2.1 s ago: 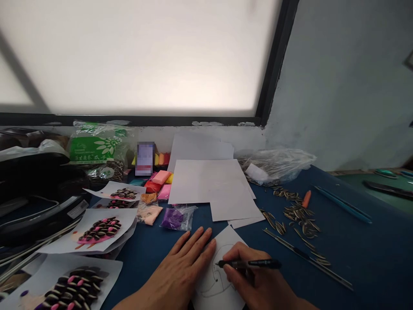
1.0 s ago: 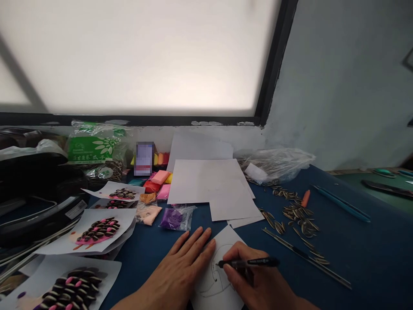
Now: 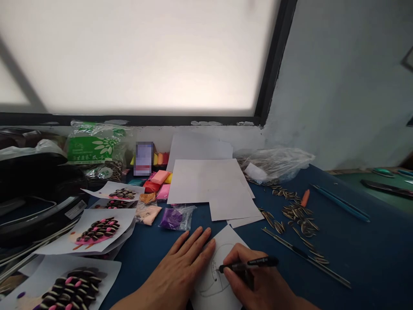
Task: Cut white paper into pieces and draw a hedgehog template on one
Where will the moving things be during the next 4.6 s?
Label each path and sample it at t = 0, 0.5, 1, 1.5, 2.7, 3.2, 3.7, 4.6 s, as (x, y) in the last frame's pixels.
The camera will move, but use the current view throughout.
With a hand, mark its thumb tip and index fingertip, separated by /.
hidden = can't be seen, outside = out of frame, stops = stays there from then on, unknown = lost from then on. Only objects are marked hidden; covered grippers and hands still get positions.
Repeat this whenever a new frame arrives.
black pen: (248, 264) (263, 242) (260, 243) (263, 237) (249, 248) (245, 250) (244, 251) (244, 254)
white paper with hedgehog drawing: (219, 272) (221, 271) (225, 274) (229, 269) (222, 265) (220, 267) stops
left hand: outside/(221, 242) outside/(220, 239) outside/(227, 243) (216, 289)/(224, 245) (209, 297)/(212, 239) (213, 301)/(217, 236) (211, 307)/(214, 238) (211, 305)/(214, 238)
right hand: (227, 266)/(230, 275) (240, 239)/(237, 243) (236, 246)/(235, 250) (241, 237)/(239, 241) (226, 248)/(231, 255) (223, 250)/(229, 255) (222, 252)/(225, 257) (222, 253)/(226, 258)

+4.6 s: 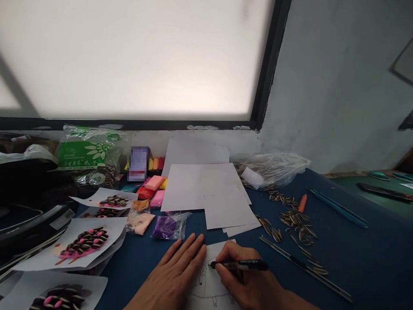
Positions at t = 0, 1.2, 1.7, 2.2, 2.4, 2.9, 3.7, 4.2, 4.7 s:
black pen: (239, 265) (240, 268) (240, 270) (239, 272) (239, 272) (242, 275) (244, 281) (243, 283) (245, 284)
right hand: (216, 265)/(221, 270) (219, 268)/(223, 276) (219, 271)/(223, 280) (216, 274)/(219, 282) (217, 273)/(222, 282) (218, 276)/(223, 283) (217, 281)/(222, 287) stops

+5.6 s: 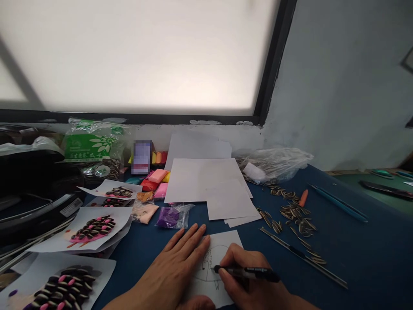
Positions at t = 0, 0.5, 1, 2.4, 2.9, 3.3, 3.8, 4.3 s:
black pen: (246, 272) (245, 276) (246, 277) (249, 267) (250, 260) (245, 247) (242, 248) (243, 249)
right hand: (221, 272)/(226, 280) (220, 277)/(225, 282) (221, 276)/(226, 283) (223, 265)/(229, 274) (224, 256)/(229, 264) (224, 246)/(228, 255) (222, 246)/(224, 254) (222, 248)/(226, 257)

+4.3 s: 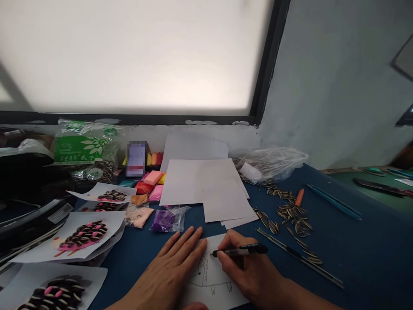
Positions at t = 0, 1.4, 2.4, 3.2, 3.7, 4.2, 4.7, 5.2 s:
left hand: outside/(211, 240) (210, 307)/(214, 242) (210, 308)/(213, 239) (201, 301)/(210, 255) (209, 305)/(221, 270) stops

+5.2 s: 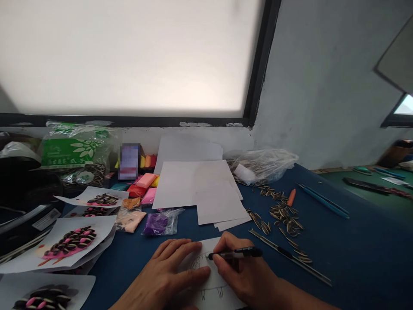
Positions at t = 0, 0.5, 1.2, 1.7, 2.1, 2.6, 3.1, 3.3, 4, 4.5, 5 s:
black pen: (235, 254) (238, 251) (237, 251) (237, 251) (242, 249) (241, 250) (240, 251) (239, 251) (239, 252) (240, 253) (243, 248)
left hand: (201, 307)/(211, 273) outside/(211, 273) (201, 309)/(213, 267) outside/(212, 271) (202, 309)/(212, 269) outside/(213, 270) outside/(214, 272) outside/(213, 273) outside/(212, 271) outside/(212, 272) outside/(211, 271)
right hand: (215, 255)/(218, 262) (217, 250)/(221, 257) (215, 252)/(220, 258) (217, 252)/(221, 259) (219, 248)/(223, 256) (220, 249)/(224, 258) (220, 250)/(224, 257) (220, 251)/(223, 258) (220, 251)/(223, 258) (219, 253)/(224, 259) (223, 247)/(228, 256)

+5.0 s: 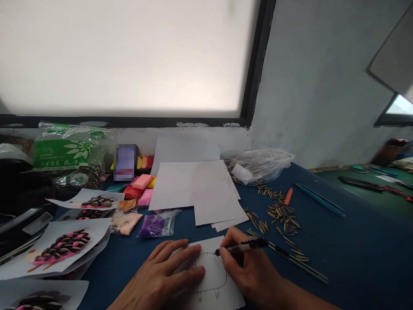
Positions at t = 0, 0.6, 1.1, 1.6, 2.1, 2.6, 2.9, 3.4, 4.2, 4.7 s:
black pen: (241, 247) (238, 249) (238, 250) (238, 252) (243, 247) (239, 250) (239, 251) (239, 252) (243, 251) (229, 259)
left hand: outside/(208, 272) outside/(208, 273) outside/(208, 272) outside/(208, 273) outside/(207, 271) outside/(207, 272) outside/(208, 273) outside/(208, 272) (193, 309)/(199, 248) outside/(199, 247)
right hand: (220, 247)/(225, 256) (218, 250)/(222, 258) (218, 250)/(223, 259) (218, 252)/(223, 260) (221, 247)/(225, 256) (219, 249)/(222, 258) (219, 251)/(224, 259) (218, 251)/(223, 259) (213, 253)/(221, 260) (206, 261)/(212, 267)

